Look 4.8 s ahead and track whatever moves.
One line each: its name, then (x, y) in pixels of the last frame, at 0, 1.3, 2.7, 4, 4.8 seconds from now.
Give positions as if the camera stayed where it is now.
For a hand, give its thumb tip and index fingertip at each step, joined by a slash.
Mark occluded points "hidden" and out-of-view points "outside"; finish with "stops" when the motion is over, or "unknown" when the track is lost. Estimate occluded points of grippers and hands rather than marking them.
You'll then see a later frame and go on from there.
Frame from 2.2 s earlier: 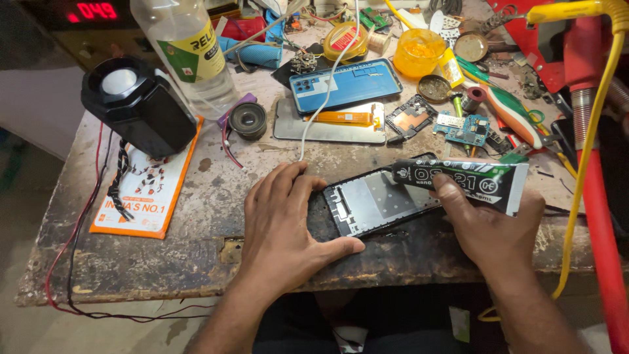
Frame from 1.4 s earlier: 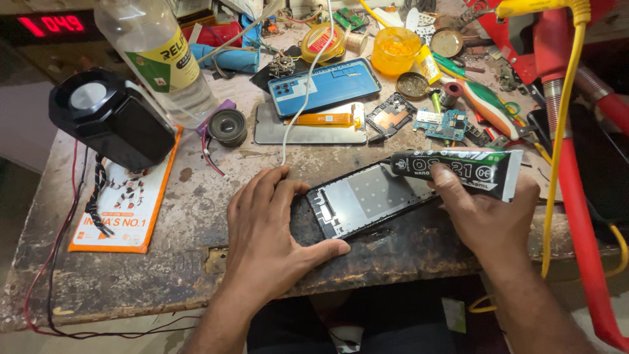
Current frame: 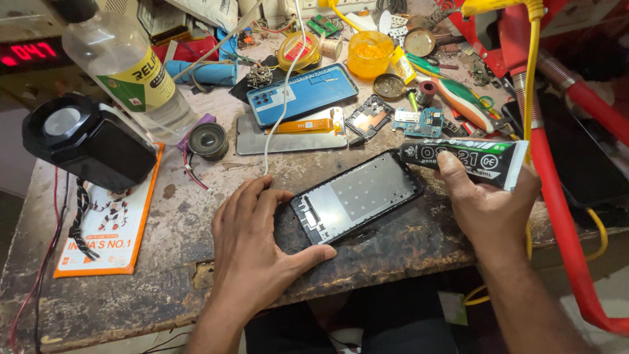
black glue tube: (464, 159) (300, 126) (315, 129) (314, 132) (302, 153)
small black glue cap: hidden hidden (369, 108) (348, 134) (329, 159)
left hand: (330, 252)/(284, 193) (327, 136)/(298, 130) (359, 157)/(322, 138) (340, 152)/(308, 139) (306, 170)/(299, 159)
right hand: (446, 158)/(454, 151) (357, 153)/(359, 142) (386, 101)/(378, 96) (354, 136)/(356, 133) (328, 161)/(340, 162)

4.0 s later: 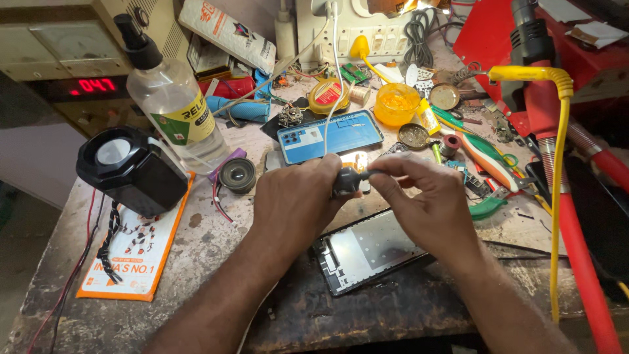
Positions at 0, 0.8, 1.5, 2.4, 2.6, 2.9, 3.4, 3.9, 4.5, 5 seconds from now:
black glue tube: (344, 183) (330, 200) (264, 139) (285, 175) (262, 170) stops
small black glue cap: (368, 175) (348, 198) hidden hidden hidden (261, 141) stops
phone display panel with orange flex cable: (352, 164) (352, 164) (352, 164) (355, 159) (393, 150) (391, 136) (356, 136) (357, 142) (349, 137) (343, 116)
left hand: (360, 193)/(330, 178) (325, 207)/(319, 196) (291, 150)/(248, 127) (296, 145)/(267, 112) (299, 140)/(278, 112) (380, 180)/(383, 170) (348, 152)/(356, 141) (348, 157)/(353, 151) (337, 153)/(345, 144) (333, 125)/(334, 119)
right hand: (375, 179)/(376, 175) (348, 201)/(359, 203) (372, 169)/(383, 147) (383, 181)/(391, 112) (421, 167)/(448, 92) (402, 173)/(472, 112) (399, 166)/(392, 145) (402, 138)/(393, 145) (394, 136)/(404, 106) (381, 113)/(387, 85)

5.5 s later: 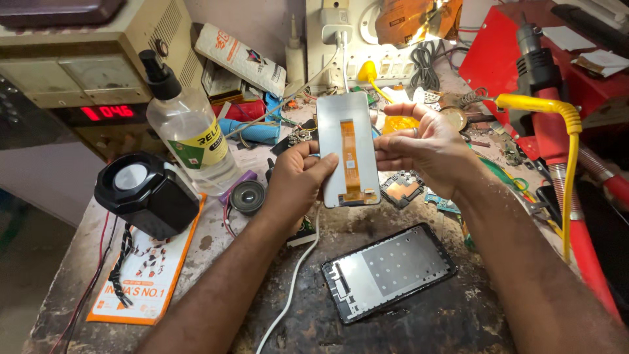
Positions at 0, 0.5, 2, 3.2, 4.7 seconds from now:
phone display panel with orange flex cable: (348, 149) (348, 152) (359, 163) (357, 169) (365, 152)
left hand: (335, 155)/(337, 152) (334, 158)/(337, 152) (341, 171)/(346, 164) (334, 164)/(340, 154) (282, 125)/(303, 133)
right hand: (386, 137)/(390, 110) (381, 144)/(387, 115) (392, 117)/(398, 95) (407, 140)/(415, 105) (418, 119)/(428, 92)

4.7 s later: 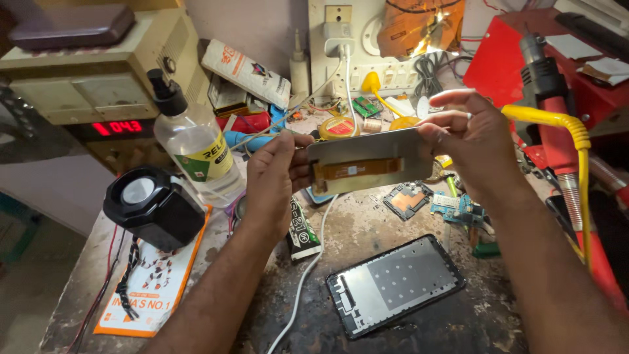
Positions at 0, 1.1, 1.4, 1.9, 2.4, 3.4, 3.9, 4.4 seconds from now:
phone display panel with orange flex cable: (370, 162) (359, 165) (367, 154) (329, 148) (307, 171) (313, 170) (326, 182) (307, 174)
white and orange toothbrush: (506, 200) (506, 200) (506, 200) (506, 200) (467, 170) (380, 102) (345, 128) (318, 167)
left hand: (287, 136)/(308, 143) (289, 143)/(285, 154) (265, 136)/(277, 155) (309, 152)/(333, 141) (250, 140)/(332, 142) (277, 146)/(335, 141) (271, 144)/(347, 145) (220, 141)/(320, 132)
right hand: (423, 128)/(433, 101) (410, 136)/(419, 114) (424, 128)/(429, 109) (386, 151)/(388, 135) (482, 185)/(485, 172) (403, 133)/(396, 120) (373, 159)/(367, 143) (342, 188)/(337, 175)

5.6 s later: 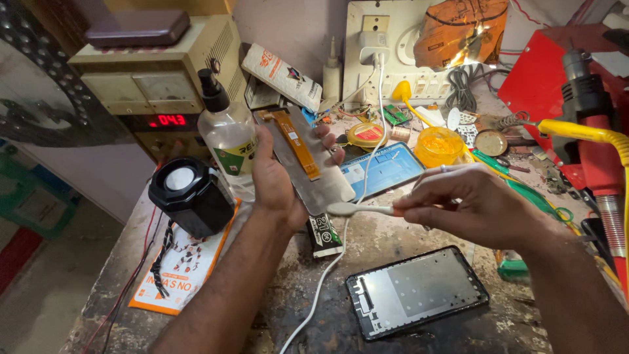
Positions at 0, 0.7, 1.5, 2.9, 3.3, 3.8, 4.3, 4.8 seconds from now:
phone display panel with orange flex cable: (305, 160) (309, 167) (319, 138) (335, 137) (357, 155) (352, 160) (359, 171) (360, 171)
white and orange toothbrush: (383, 209) (394, 195) (405, 176) (417, 160) (422, 137) (425, 134) (434, 136) (471, 142)
left hand: (253, 125)/(313, 116) (258, 140)/(311, 123) (266, 124)/(313, 99) (328, 113)/(338, 111) (364, 133)/(366, 127) (361, 138)/(369, 129) (371, 159)/(368, 124) (366, 150)/(366, 137)
right hand: (414, 217)/(400, 209) (410, 203)/(403, 196) (424, 187)/(421, 181) (431, 171)/(424, 165) (433, 154)/(431, 147) (434, 153)/(431, 144) (450, 152)/(443, 144) (480, 152)/(482, 143)

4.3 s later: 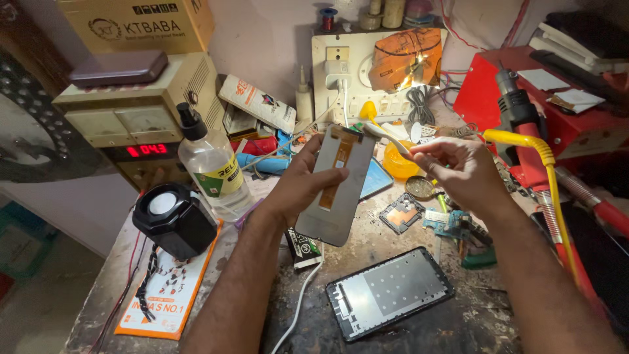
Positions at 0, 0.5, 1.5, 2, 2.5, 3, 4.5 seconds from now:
phone display panel with orange flex cable: (336, 185) (337, 185) (361, 170) (347, 188) (338, 197) (343, 202) (377, 205)
white and orange toothbrush: (401, 148) (435, 150) (449, 170) (459, 183) stops
left hand: (346, 172)/(341, 140) (341, 165)/(340, 153) (327, 170)/(324, 152) (313, 158)/(307, 147) (342, 184)/(332, 163) (349, 190)/(337, 163) (343, 175)/(356, 170)
right hand: (417, 161)/(411, 154) (445, 159)/(446, 151) (396, 179)/(396, 160) (381, 196)/(368, 182) (384, 178)/(372, 171) (380, 183)/(384, 168) (390, 177)/(379, 165)

